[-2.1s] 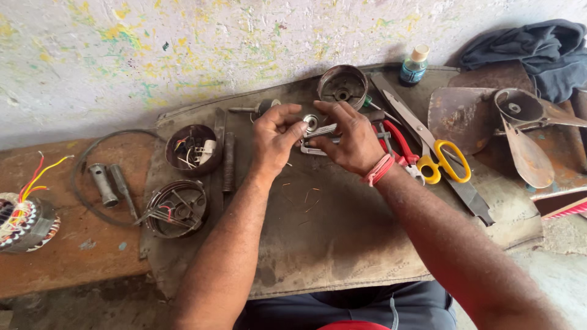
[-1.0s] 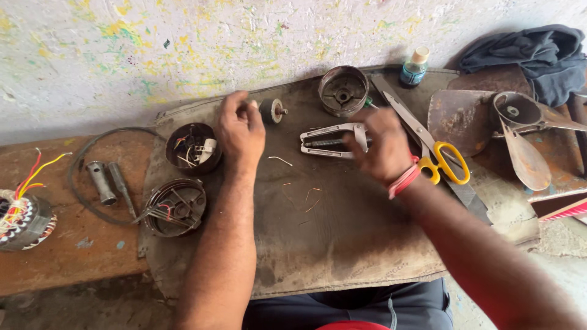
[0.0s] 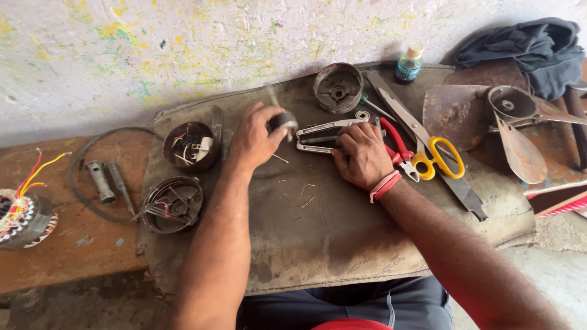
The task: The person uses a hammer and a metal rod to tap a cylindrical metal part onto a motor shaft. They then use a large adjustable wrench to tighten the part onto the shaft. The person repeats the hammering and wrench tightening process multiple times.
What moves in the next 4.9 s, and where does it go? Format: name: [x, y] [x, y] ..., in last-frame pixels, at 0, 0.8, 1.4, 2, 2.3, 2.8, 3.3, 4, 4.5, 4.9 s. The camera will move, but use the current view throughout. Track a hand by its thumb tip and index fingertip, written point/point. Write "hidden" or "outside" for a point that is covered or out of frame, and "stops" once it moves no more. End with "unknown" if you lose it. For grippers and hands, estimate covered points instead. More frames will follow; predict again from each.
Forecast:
motor rotor with shaft: [283, 122] [289, 128] [281, 133] [276, 131] [269, 126] [275, 131] stops
silver two-jaw bearing puller: [335, 137] [333, 135] [330, 138] [339, 140] [344, 145] [322, 147] [321, 143] [315, 144] [322, 145] [323, 144]
left hand: [285, 132]/[280, 115] [301, 140]/[280, 121] [276, 148]/[282, 118] [283, 147]/[279, 118] [280, 140]/[273, 112] [285, 148]/[282, 117] stops
right hand: [335, 152]/[340, 145] [335, 154]/[342, 145] [340, 146]/[345, 116] [347, 125]/[363, 125] [362, 128]/[365, 133] [332, 133]/[338, 132] [327, 126]/[329, 126] [324, 133]/[325, 120] [335, 140]/[333, 125] [341, 133]/[339, 124]

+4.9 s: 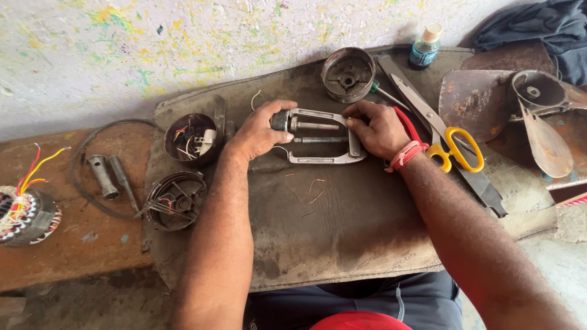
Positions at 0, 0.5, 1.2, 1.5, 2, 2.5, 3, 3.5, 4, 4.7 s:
motor rotor with shaft: [283, 121] [283, 120] [286, 123] [287, 123] [284, 125] [287, 126] [293, 130] [295, 130] [295, 130] [285, 125]
silver two-jaw bearing puller: [331, 138] [331, 138] [329, 137] [329, 138] [329, 137] [333, 134] [334, 131] [332, 132] [331, 134] [333, 121]
left hand: [290, 140]/[294, 106] [292, 138]/[295, 106] [295, 140]/[295, 107] [295, 141]/[295, 107] [294, 143]/[294, 107] [293, 147]/[296, 101] [306, 178]/[303, 110] [301, 153]/[300, 106] [298, 156]/[301, 108] [290, 141]/[285, 107]
right hand: [350, 123]/[348, 113] [339, 150]/[342, 116] [327, 168]/[331, 141] [334, 148]/[337, 126] [338, 144]/[340, 136] [344, 138]/[343, 129] [343, 136]/[343, 123] [342, 137]/[343, 125] [341, 132]/[335, 117] [334, 143]/[338, 105]

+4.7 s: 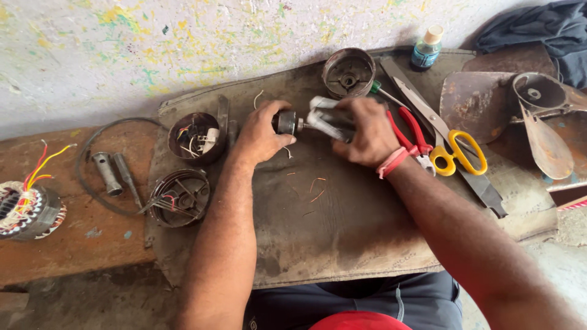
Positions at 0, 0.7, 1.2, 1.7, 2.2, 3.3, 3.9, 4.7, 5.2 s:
motor rotor with shaft: [288, 123] [285, 121] [273, 123] [275, 116] [285, 121] [305, 120] [302, 113] [334, 115] [304, 107]
silver two-jaw bearing puller: [336, 120] [438, 91] [414, 93] [431, 117] stops
tapered steel punch rod: [127, 178] [127, 178] [127, 178] [127, 178] hidden [78, 104] [271, 61] [296, 103] [284, 91]
left hand: [293, 140]/[288, 105] [294, 135]/[292, 97] [297, 124]/[281, 91] [296, 114]/[286, 87] [138, 147]/[122, 143] [90, 118]/[64, 88] [281, 38]/[281, 58] [321, 87]/[309, 106] [303, 78]/[296, 88]
right hand: [336, 142]/[340, 104] [447, 76]/[467, 55] [404, 112]/[423, 75] [324, 154]/[333, 135] [313, 149]/[329, 144] [314, 155]/[330, 149] [314, 155]/[330, 150] [319, 153]/[333, 146] [569, 73]/[572, 76]

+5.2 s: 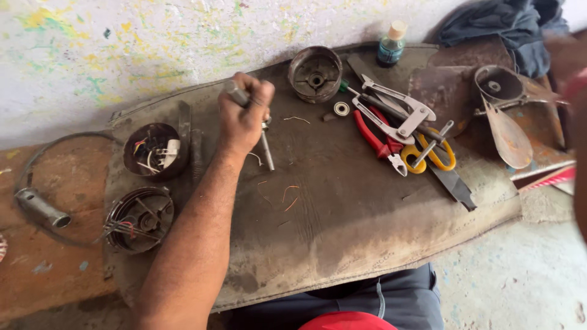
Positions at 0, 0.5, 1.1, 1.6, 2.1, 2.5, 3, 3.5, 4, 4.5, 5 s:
tapered steel punch rod: [246, 101] [238, 96] [233, 85] [255, 85] [256, 86] [264, 91] [262, 108] hidden hidden hidden [268, 102]
hammer with wooden handle: [553, 105] hidden hidden [354, 52] [291, 54] [307, 61] [316, 71] [325, 97] [325, 81] [323, 80] [382, 136]
left hand: [265, 87]/[259, 97] [260, 89]/[260, 98] [253, 78]/[253, 97] [278, 82]/[271, 99] [270, 79]/[273, 64] [286, 87]/[284, 103] [284, 101]/[286, 112] [261, 89]/[279, 90] [294, 110]/[292, 99] [272, 85]/[287, 81] [296, 93]/[280, 113]
right hand: [529, 67]/[532, 70] [497, 60]/[505, 62] [453, 63]/[472, 60] [347, 66]/[371, 58] [298, 74]/[308, 48] [309, 80]/[314, 54] [304, 78]/[321, 67] [305, 98]/[308, 88] [312, 82]/[318, 75] [314, 97]/[316, 77] [353, 162]/[363, 141]

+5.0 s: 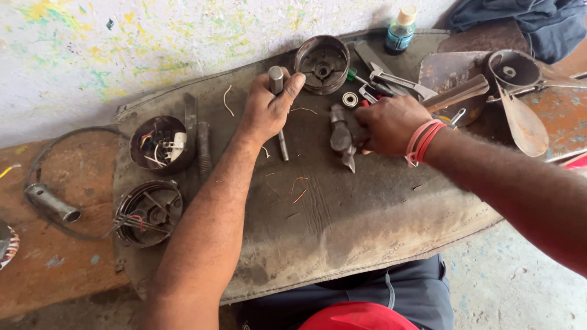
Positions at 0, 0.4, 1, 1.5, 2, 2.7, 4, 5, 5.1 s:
motor rotor with shaft: [282, 139] [282, 139] [276, 109] [278, 110] [281, 109] [271, 106] [271, 112] [273, 106] [265, 116]
tapered steel punch rod: [276, 84] hidden hidden hidden hidden [314, 122] [281, 104] [305, 94] [298, 96]
hammer with wooden handle: [390, 119] [360, 141] stops
left hand: [303, 77]/[287, 98] [313, 102]/[306, 85] [277, 93]/[278, 99] [283, 86]/[279, 87] [277, 86]/[275, 93] [276, 80]/[279, 81] [271, 88]/[282, 86] [266, 114]/[266, 101] [256, 94]/[252, 81]
right hand: [360, 147]/[370, 126] [282, 106]/[286, 91] [285, 87]/[291, 82] [289, 92]/[285, 87] [295, 94]/[289, 90] [326, 132]/[330, 121] [293, 96]/[295, 88] [306, 96]/[319, 91] [303, 95]/[319, 91]

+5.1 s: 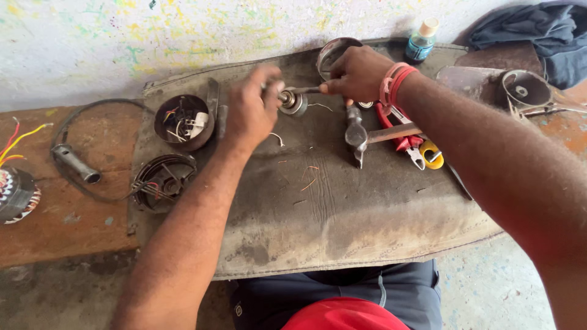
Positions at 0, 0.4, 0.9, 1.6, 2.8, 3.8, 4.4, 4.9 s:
motor rotor with shaft: [293, 101] [289, 102] [284, 101] [291, 100] [285, 95] [287, 95] [288, 96] [277, 83]
tapered steel punch rod: [320, 90] [332, 96] [319, 88] [326, 87] [318, 90] [339, 92] [341, 89] [338, 84]
left hand: [282, 82]/[280, 69] [287, 68]/[275, 42] [281, 71]/[289, 85] [288, 75]/[293, 81] [307, 106]/[301, 93] [305, 105]/[299, 100] [311, 104]/[303, 99] [304, 100]/[300, 94]
right hand: [325, 89]/[341, 87] [332, 108]/[336, 94] [323, 96]/[327, 82] [328, 92]/[333, 83] [329, 90]/[326, 84] [206, 170]/[202, 158] [216, 142]/[217, 139] [237, 128]/[241, 106]

